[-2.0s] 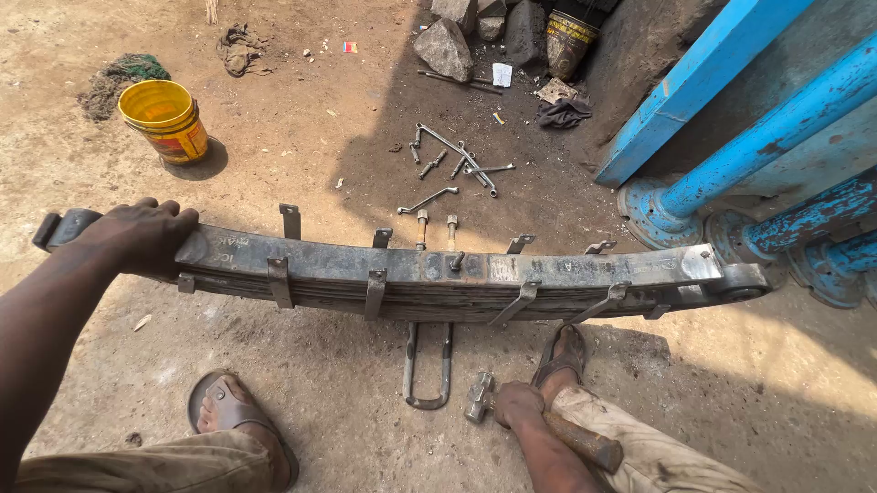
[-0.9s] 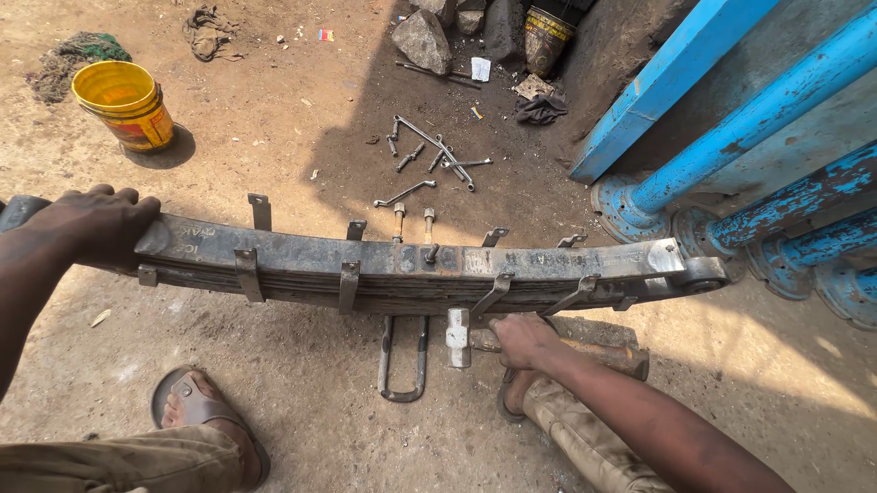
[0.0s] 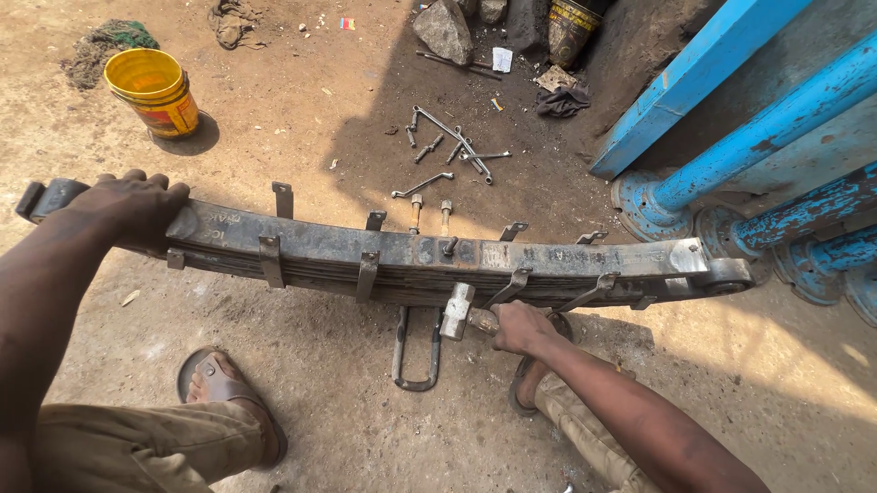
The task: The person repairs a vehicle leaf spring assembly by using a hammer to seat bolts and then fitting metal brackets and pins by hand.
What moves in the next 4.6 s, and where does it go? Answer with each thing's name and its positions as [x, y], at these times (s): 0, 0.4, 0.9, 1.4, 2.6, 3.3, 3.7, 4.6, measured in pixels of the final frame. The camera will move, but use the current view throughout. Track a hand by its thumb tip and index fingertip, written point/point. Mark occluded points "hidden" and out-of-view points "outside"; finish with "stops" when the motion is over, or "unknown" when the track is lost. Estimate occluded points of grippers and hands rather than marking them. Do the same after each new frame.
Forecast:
wooden-handled sledge hammer: [496, 323] [445, 322] [444, 318] [445, 316] [283, 340] [288, 296] [279, 337] [285, 323]
steel leaf spring assembly: [425, 264] [427, 262] [425, 261] [427, 262] [432, 254] [433, 248] [430, 253] [439, 251]
left hand: [169, 254]/[180, 204] [176, 251]/[182, 204] [168, 259]/[181, 204] [167, 252]/[182, 205] [205, 220]/[215, 181] [194, 219]/[208, 189] [187, 220]/[207, 186] [192, 216]/[208, 181]
right hand: [498, 343]/[502, 324] [452, 338]/[451, 324] [446, 340]/[452, 319] [458, 328]/[454, 311] [288, 352]/[282, 337] [289, 316]/[289, 293] [283, 344]/[281, 323] [287, 333]/[286, 319]

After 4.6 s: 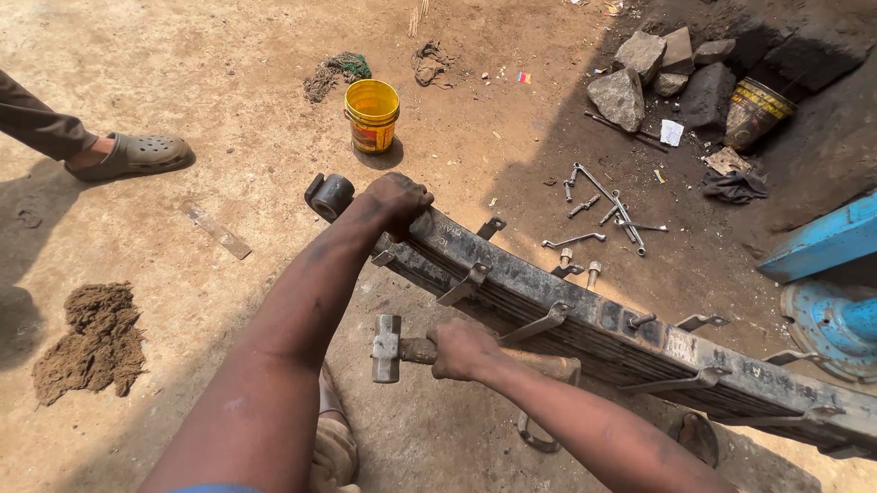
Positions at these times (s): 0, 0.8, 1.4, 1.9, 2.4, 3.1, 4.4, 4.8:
wooden-handled sledge hammer: [441, 355] [564, 462] outside [793, 491] outside [537, 457] [537, 413] [541, 423]
steel leaf spring assembly: [610, 333] hidden hidden [568, 338] [579, 337] [583, 333] [584, 330] [599, 322]
right hand: [443, 365]/[441, 351] [551, 477]/[558, 468] outside outside outside [534, 465]/[534, 448] [540, 420]/[539, 405] [557, 430]/[556, 422]

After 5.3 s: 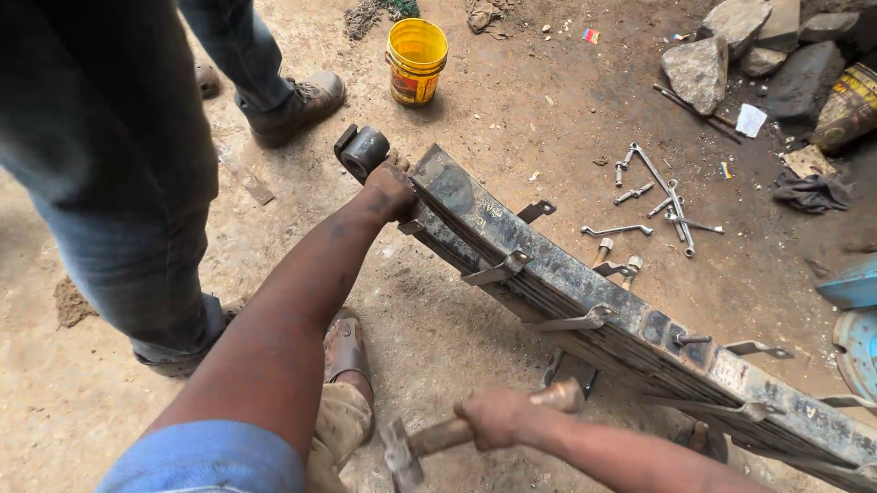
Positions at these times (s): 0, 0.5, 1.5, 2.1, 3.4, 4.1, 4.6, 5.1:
wooden-handled sledge hammer: [463, 430] [465, 381] [460, 379] [475, 318] [636, 460] outside outside outside
steel leaf spring assembly: [644, 342] [640, 335] [645, 345] [638, 349] [608, 297] [577, 314] [630, 337] [647, 347]
left hand: [404, 205]/[400, 202] [403, 196]/[402, 192] [403, 206]/[397, 196] [401, 207]/[403, 193] [419, 263]/[417, 243] [429, 253]/[435, 219] [453, 246]/[464, 196] [457, 253]/[466, 200]
right hand: [486, 438]/[472, 416] [487, 392]/[477, 371] [477, 388]/[472, 368] [476, 355]/[483, 330] [656, 455]/[647, 450] outside outside outside

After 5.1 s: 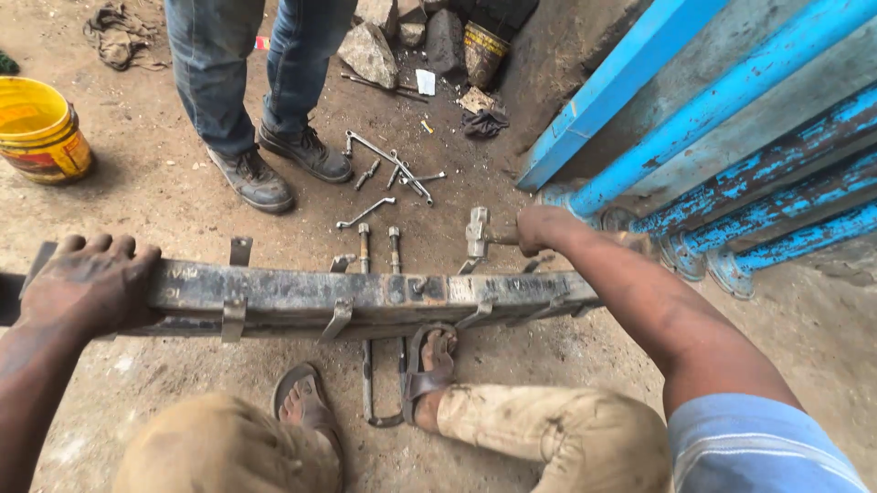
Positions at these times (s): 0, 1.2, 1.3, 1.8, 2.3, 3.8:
wooden-handled sledge hammer: [528, 237] [573, 141] [590, 94] [414, 239] [516, 58] [361, 178]
left hand: [165, 321]/[145, 263] [154, 322]/[143, 269] [159, 316]/[149, 264] [161, 304]/[155, 263] [175, 305]/[171, 259] [165, 297]/[167, 254]
right hand: [534, 247]/[536, 237] [593, 166]/[592, 138] [602, 153]/[608, 126] [441, 195]/[445, 174] [497, 92]/[514, 80] [365, 206]/[356, 171]

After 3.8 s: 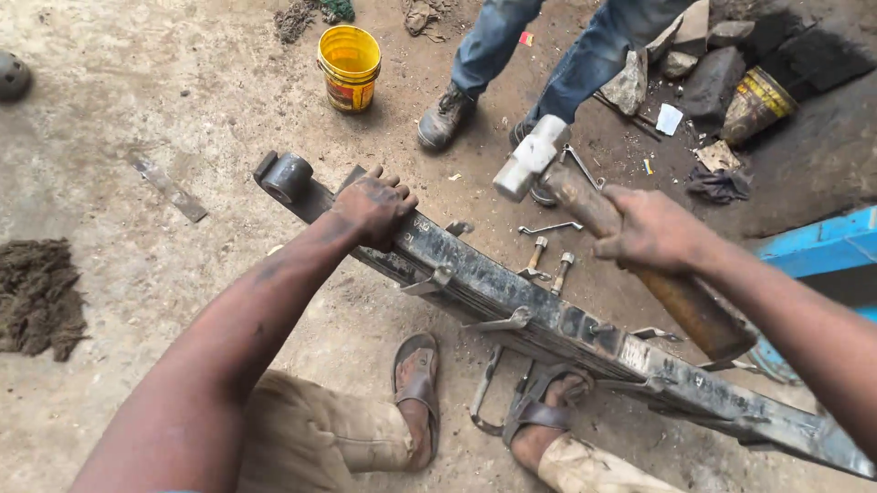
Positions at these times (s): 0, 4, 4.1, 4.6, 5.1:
wooden-handled sledge hammer: [603, 223] outside outside hidden hidden
steel leaf spring assembly: [573, 336] [540, 329] [535, 333] [555, 335] [563, 336]
left hand: [388, 240]/[404, 207] [370, 269]/[377, 223] [373, 271]/[378, 224] [367, 272]/[386, 217] [533, 253]/[540, 225]
right hand: [595, 252]/[600, 212] outside outside outside [731, 480]/[721, 467]

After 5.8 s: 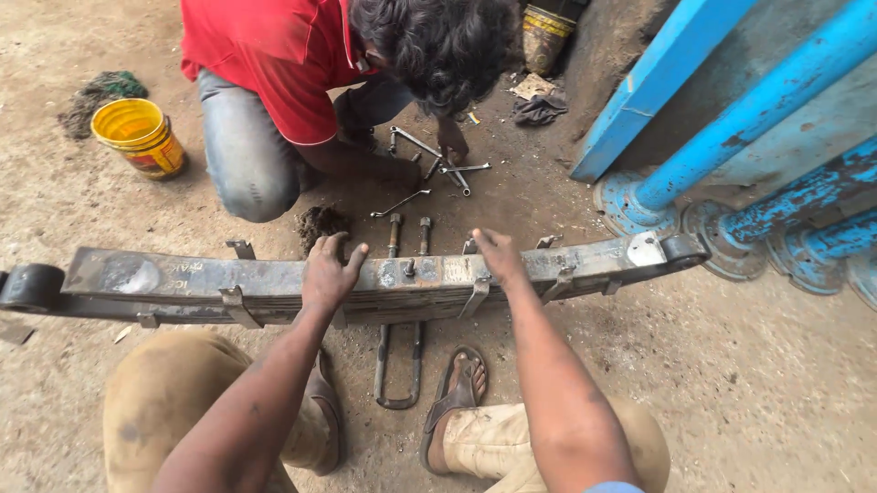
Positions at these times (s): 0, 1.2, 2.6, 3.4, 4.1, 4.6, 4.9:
bunch of metal bolts with sleeves: hidden hidden hidden [428, 299] [403, 420] [393, 439] [393, 439]
left hand: [362, 246]/[344, 236] [357, 241]/[350, 238] [272, 190]/[263, 189] [404, 272]/[415, 266] [404, 381]/[401, 361] [396, 377]/[394, 366] [397, 373]/[394, 371]
right hand: [474, 233]/[474, 231] [486, 239]/[486, 258] [493, 185]/[457, 195] [448, 290]/[444, 272] [421, 396]/[433, 347] [412, 395]/[416, 372] [425, 393]/[420, 396]

